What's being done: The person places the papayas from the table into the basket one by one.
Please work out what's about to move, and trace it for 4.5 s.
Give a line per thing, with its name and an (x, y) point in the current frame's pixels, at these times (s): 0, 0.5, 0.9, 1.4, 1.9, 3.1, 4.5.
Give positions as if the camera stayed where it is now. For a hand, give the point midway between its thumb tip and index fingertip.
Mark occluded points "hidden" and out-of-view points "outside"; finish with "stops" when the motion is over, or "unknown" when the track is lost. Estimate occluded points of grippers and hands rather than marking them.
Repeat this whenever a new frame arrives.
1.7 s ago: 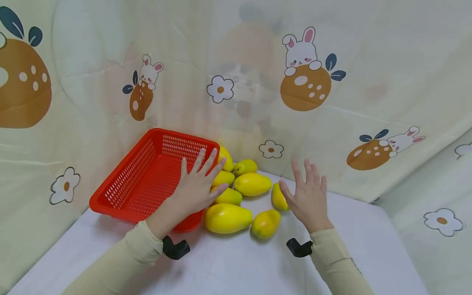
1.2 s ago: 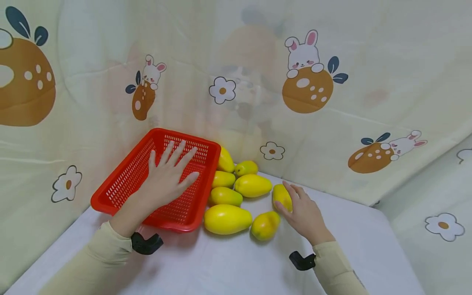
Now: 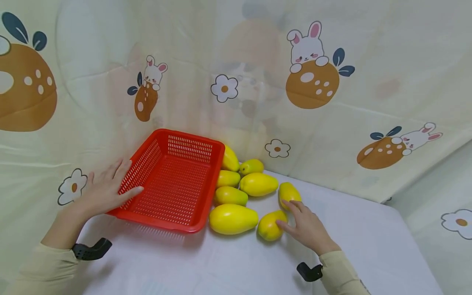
red plastic basket: (170, 181) (169, 181) (173, 180) (181, 178) (196, 179) (202, 177) (227, 187)
small yellow papaya with orange blush: (271, 225) (271, 225) (271, 225) (272, 223) (274, 223) (287, 220) (295, 185)
long large yellow papaya: (234, 219) (234, 219) (234, 219) (234, 219) (237, 226) (241, 230) (258, 251)
yellow-green papaya: (232, 196) (232, 196) (232, 196) (232, 196) (244, 199) (249, 201) (269, 217)
small yellow papaya: (229, 179) (229, 179) (229, 179) (229, 179) (242, 177) (246, 177) (269, 188)
small yellow papaya with green end: (251, 166) (251, 166) (251, 166) (251, 166) (267, 167) (271, 167) (298, 169)
left hand: (146, 174) (133, 187) (137, 190) (149, 191) (161, 190) (166, 190) (185, 197)
right hand: (285, 208) (282, 210) (280, 213) (282, 221) (286, 221) (294, 217) (303, 185)

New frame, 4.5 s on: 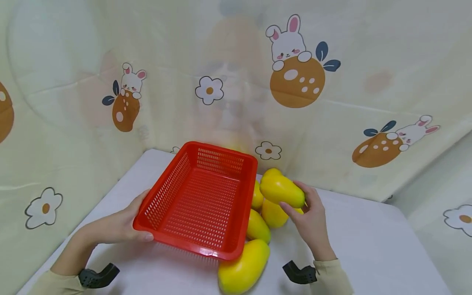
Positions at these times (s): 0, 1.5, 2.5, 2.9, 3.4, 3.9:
small yellow papaya with orange blush: (282, 191) (235, 207) (223, 215) (219, 216) (218, 197) (218, 197)
small yellow papaya: (257, 195) (268, 192) stops
right hand: (293, 190) (246, 212) (232, 222) (238, 218) (290, 192) (343, 196)

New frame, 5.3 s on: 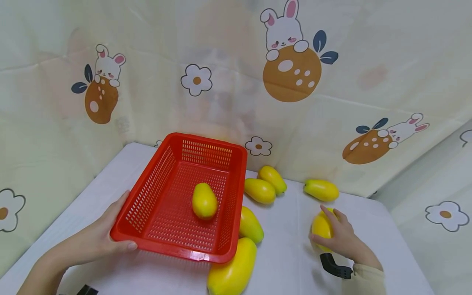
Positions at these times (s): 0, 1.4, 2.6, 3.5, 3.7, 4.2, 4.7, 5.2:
large yellow papaya: (324, 229) (334, 220) (344, 197) (346, 185) (345, 183) (329, 183) (302, 187) (282, 192)
right hand: (320, 219) (338, 216) (351, 196) (353, 188) (352, 188) (336, 192) (309, 197) (289, 203)

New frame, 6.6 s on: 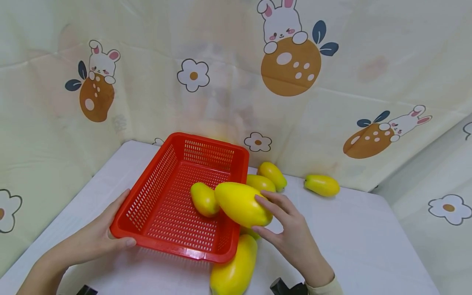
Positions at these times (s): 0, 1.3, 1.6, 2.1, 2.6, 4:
large yellow papaya: (243, 204) (193, 226) stops
right hand: (260, 212) (253, 209) (293, 189) (330, 185) (332, 187) (329, 193)

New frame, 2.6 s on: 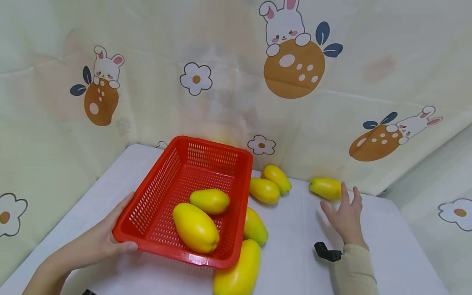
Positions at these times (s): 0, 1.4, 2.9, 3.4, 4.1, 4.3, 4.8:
yellow papaya with green tip: (326, 188) (322, 190) (320, 193) (336, 198) (333, 190) (330, 191) (321, 214)
right hand: (338, 190) (335, 196) (326, 187) (342, 190) (340, 181) (335, 181) (326, 199)

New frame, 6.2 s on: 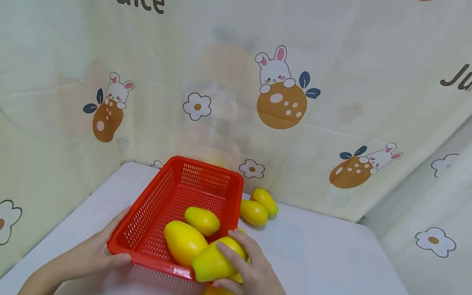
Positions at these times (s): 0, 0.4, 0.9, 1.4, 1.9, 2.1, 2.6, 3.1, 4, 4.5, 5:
yellow papaya with green tip: (219, 260) (217, 254) (182, 223) stops
long large yellow papaya: (217, 289) (217, 289) (217, 289) (217, 289) (217, 289) (217, 289) (217, 289) (217, 289) (227, 267) (226, 266) (231, 268)
right hand: (221, 262) (223, 261) (208, 282) (212, 276) (253, 237) (262, 233) (258, 252) (251, 254) (232, 281) (227, 284) (229, 293)

